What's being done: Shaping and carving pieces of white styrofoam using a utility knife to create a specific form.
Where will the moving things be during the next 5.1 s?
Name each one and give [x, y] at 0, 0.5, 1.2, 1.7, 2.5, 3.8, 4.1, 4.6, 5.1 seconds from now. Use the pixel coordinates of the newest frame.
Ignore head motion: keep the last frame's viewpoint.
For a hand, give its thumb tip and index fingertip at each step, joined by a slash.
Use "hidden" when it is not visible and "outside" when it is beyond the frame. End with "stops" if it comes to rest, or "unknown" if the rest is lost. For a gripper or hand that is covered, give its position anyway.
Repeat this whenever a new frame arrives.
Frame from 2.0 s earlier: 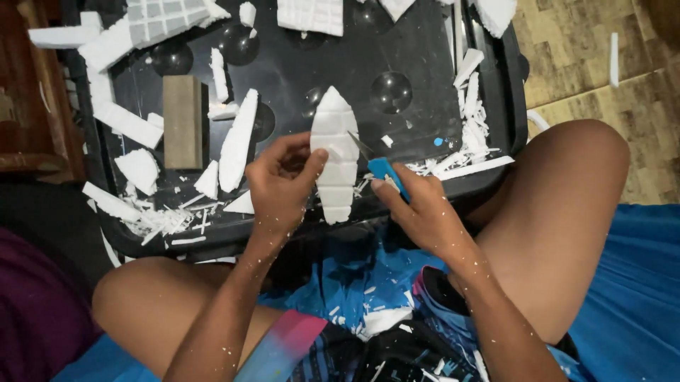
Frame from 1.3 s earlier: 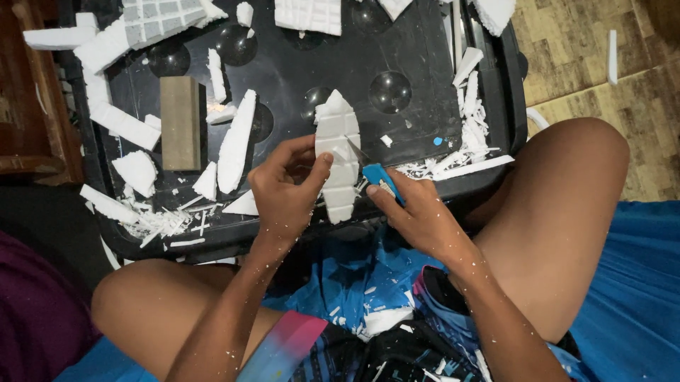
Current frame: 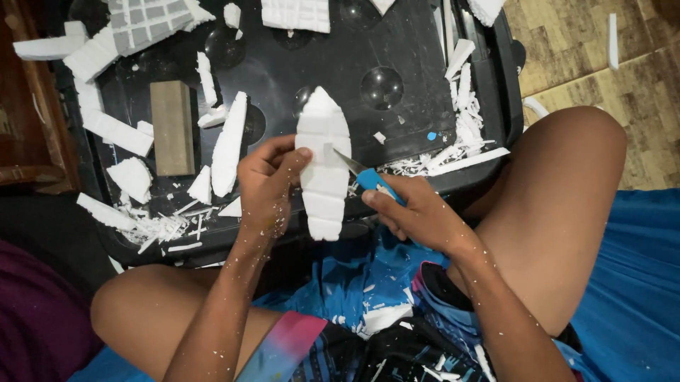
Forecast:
leaf-shaped white styrofoam piece: [323, 163] [317, 146] [306, 140] [311, 144] [302, 151] [301, 144] [294, 139] [348, 170] [352, 172]
blue utility knife: [371, 181] [370, 192] [369, 192] [365, 183] [350, 199] [352, 217] [360, 244] [372, 161] [359, 161]
left hand: [306, 151]/[303, 139] [307, 149]/[299, 129] [291, 142]/[283, 121] [299, 146]/[288, 127] [286, 139]/[284, 127] [286, 133]/[281, 115] [277, 131]/[270, 113] [339, 165]/[323, 151] [341, 167]/[328, 146]
right hand: [368, 192]/[385, 220] [369, 207]/[388, 222] [368, 207]/[385, 224] [361, 193]/[373, 211] [344, 210]/[367, 235] [344, 226]/[367, 236] [366, 260]/[377, 251] [371, 178]/[370, 169] [361, 174]/[362, 148]

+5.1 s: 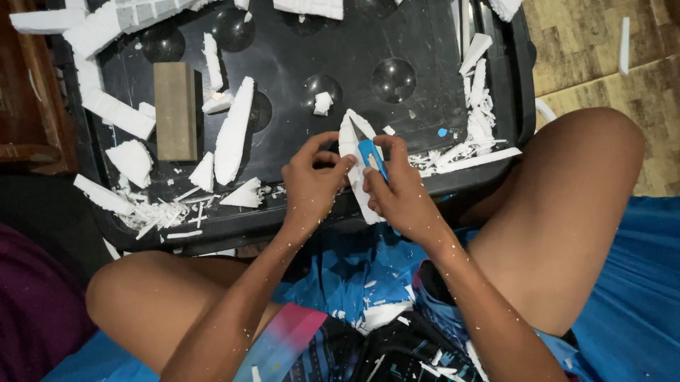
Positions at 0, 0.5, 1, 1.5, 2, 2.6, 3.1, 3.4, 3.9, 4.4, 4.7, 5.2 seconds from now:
blue utility knife: [371, 155] [369, 156] [368, 154] [370, 153] [368, 153] [372, 161] [373, 168] [374, 175] [378, 195] [379, 208] [379, 215] [382, 230]
left hand: [350, 160]/[338, 138] [352, 161]/[345, 139] [353, 163]/[346, 140] [352, 164]/[345, 142] [352, 165]/[345, 144] [350, 162]/[344, 152] stops
right hand: [373, 168]/[375, 142] [370, 169]/[370, 146] [366, 166]/[368, 144] [366, 166]/[370, 143] [365, 168]/[369, 145] [371, 176]/[375, 153] [373, 188]/[377, 160] [376, 199]/[379, 168] [379, 218]/[380, 188] [385, 233]/[381, 201] [386, 243]/[381, 208] [385, 259]/[383, 223]

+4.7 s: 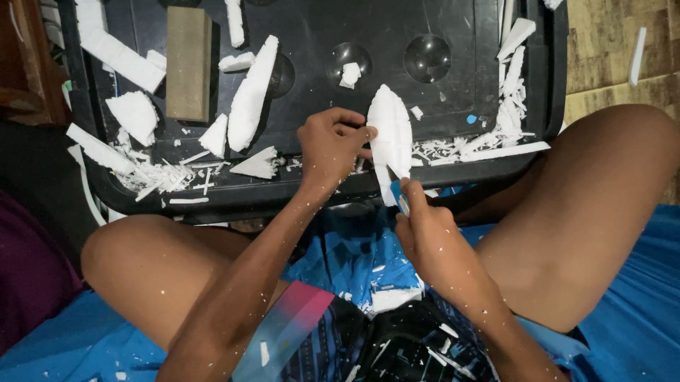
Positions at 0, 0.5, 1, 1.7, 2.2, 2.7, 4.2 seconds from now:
blue utility knife: [398, 193] [401, 208] [411, 242] [396, 153] [381, 137] [382, 132] [388, 149]
left hand: [365, 133]/[360, 123] [370, 134]/[363, 126] [373, 135]/[365, 133] [372, 135]/[367, 123] [369, 133]/[367, 123] [368, 134]/[367, 121] [382, 104]/[361, 97]
right hand: [403, 222]/[402, 186] [402, 238]/[402, 201] [409, 269]/[408, 232] [394, 188]/[398, 131] [381, 166]/[385, 115] [384, 158]/[387, 113] [388, 179]/[395, 136]

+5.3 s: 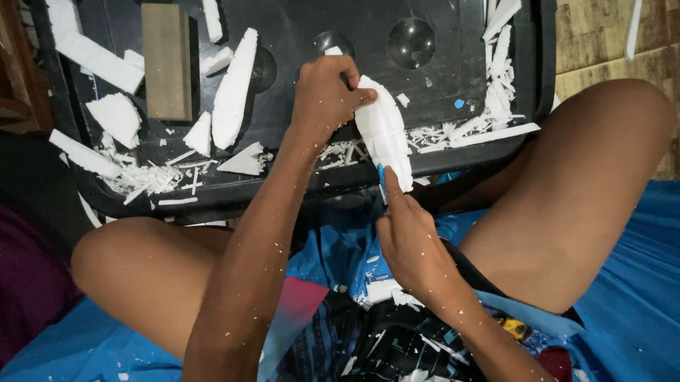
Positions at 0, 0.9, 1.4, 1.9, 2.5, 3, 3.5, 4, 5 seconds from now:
leaf-shaped white styrofoam piece: [384, 134] [386, 134] [382, 135] [385, 157] [391, 152] [382, 150] [376, 146] [385, 140] [387, 128]
blue utility knife: [381, 180] [401, 207] [463, 265] [420, 101] [420, 91] [412, 96] [409, 99] [419, 102] [432, 101]
left hand: [372, 99]/[352, 94] [370, 101]/[350, 94] [368, 99]/[351, 92] [373, 115]/[353, 101] [365, 125]/[360, 106] [358, 121]/[356, 109] [355, 112]/[346, 96] [379, 128]/[371, 109] [380, 107]/[371, 79]
right hand: [386, 221]/[389, 172] [414, 255]/[407, 197] [481, 311]/[466, 265] [382, 138]/[397, 122] [388, 130]/[393, 122] [384, 123]/[383, 124] [375, 122]/[386, 124] [382, 122]/[399, 120] [390, 116]/[412, 112]

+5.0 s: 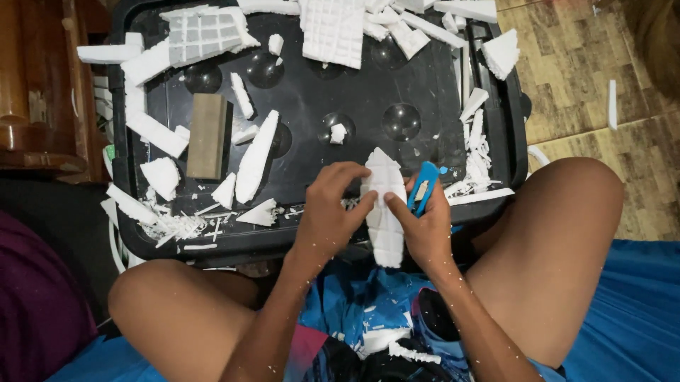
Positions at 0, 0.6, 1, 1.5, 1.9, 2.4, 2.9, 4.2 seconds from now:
leaf-shaped white styrofoam piece: [385, 207] [377, 226] [379, 231] [383, 231] [388, 221] [400, 218] [408, 206] [404, 207]
blue utility knife: [423, 185] [409, 196] [408, 198] [413, 194] [426, 188] [441, 186] [455, 177] [449, 181]
left hand: [377, 191]/[370, 170] [344, 186]/[340, 152] [339, 171]/[339, 150] [349, 176]/[350, 169] [328, 185]/[321, 165] [409, 271]/[393, 216] [403, 277]/[391, 218] [391, 267]/[395, 207]
right hand: [388, 196]/[407, 193] [376, 215]/[393, 207] [378, 222]/[394, 210] [383, 220]/[397, 207] [392, 209]/[411, 201] [403, 199]/[421, 195] [416, 189]/[433, 188] [411, 192]/[428, 191]

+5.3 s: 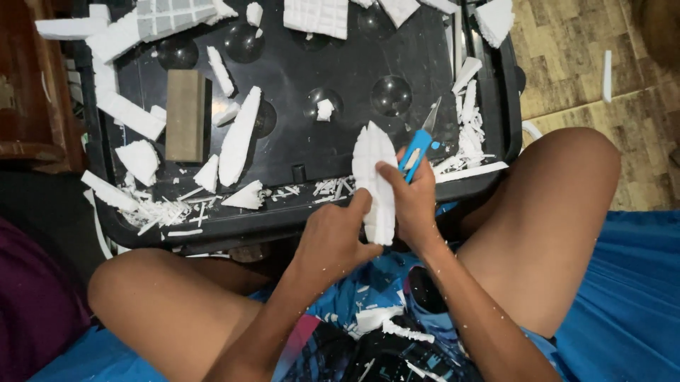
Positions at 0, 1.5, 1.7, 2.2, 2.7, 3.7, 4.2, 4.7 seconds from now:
leaf-shaped white styrofoam piece: [375, 183] [388, 175] [390, 174] [397, 170] [397, 171] [404, 169] [409, 168] [412, 165]
blue utility knife: [418, 151] [435, 146] [437, 146] [446, 143] [446, 146] [457, 148] [464, 149] [469, 147]
left hand: [378, 248]/[366, 204] [371, 235]/[379, 182] [372, 233]/[387, 199] [372, 226]/[373, 209] [371, 228]/[377, 205] [369, 218]/[378, 206] [381, 225]/[392, 201] [378, 220]/[389, 202]
right hand: [380, 165]/[396, 164] [396, 160]/[411, 158] [400, 157]/[415, 156] [404, 157]/[419, 157] [404, 158]/[420, 159] [413, 156]/[430, 158] [420, 155]/[437, 158] [425, 153]/[441, 156]

